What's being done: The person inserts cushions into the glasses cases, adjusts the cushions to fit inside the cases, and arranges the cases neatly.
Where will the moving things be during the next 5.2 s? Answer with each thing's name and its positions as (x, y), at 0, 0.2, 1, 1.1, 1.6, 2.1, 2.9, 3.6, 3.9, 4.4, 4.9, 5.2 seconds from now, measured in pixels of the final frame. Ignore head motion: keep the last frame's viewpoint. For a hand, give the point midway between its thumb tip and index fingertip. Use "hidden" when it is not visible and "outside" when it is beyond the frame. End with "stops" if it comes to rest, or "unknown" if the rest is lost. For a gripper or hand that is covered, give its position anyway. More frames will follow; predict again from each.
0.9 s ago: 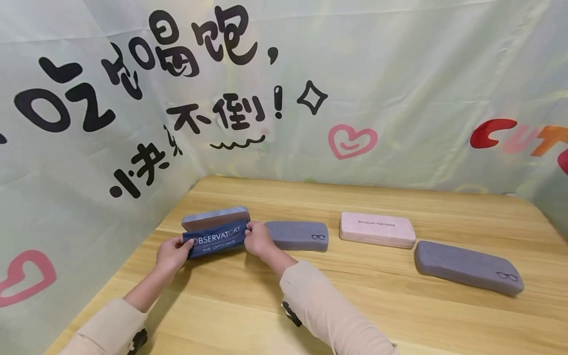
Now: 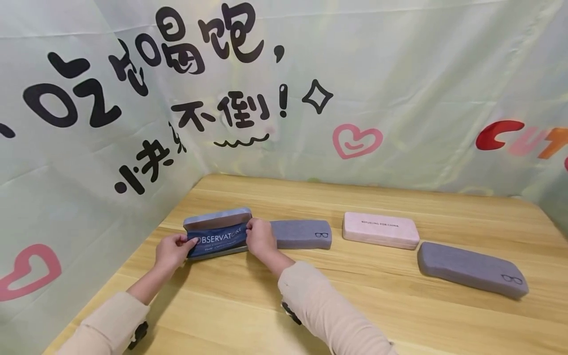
light blue glasses case: (218, 234) (218, 234) (218, 234) (218, 234) (218, 234) (218, 234) (217, 236) (216, 240) (214, 243) (216, 247) (212, 248) (208, 247)
right hand: (250, 231) (252, 232) (253, 237) (254, 236) (253, 239) (257, 245) (252, 218) (252, 217) (249, 220) (249, 219) (244, 225) (244, 225)

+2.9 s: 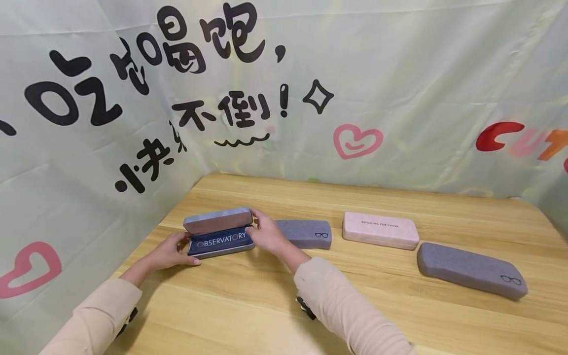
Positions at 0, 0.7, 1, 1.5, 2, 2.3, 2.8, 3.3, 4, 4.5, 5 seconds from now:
light blue glasses case: (219, 234) (219, 238) (218, 240) (219, 242) (218, 243) (218, 243) (219, 244) stops
right hand: (252, 217) (252, 217) (249, 220) (249, 218) (244, 224) (244, 225) (243, 228) (243, 231) (243, 234) stops

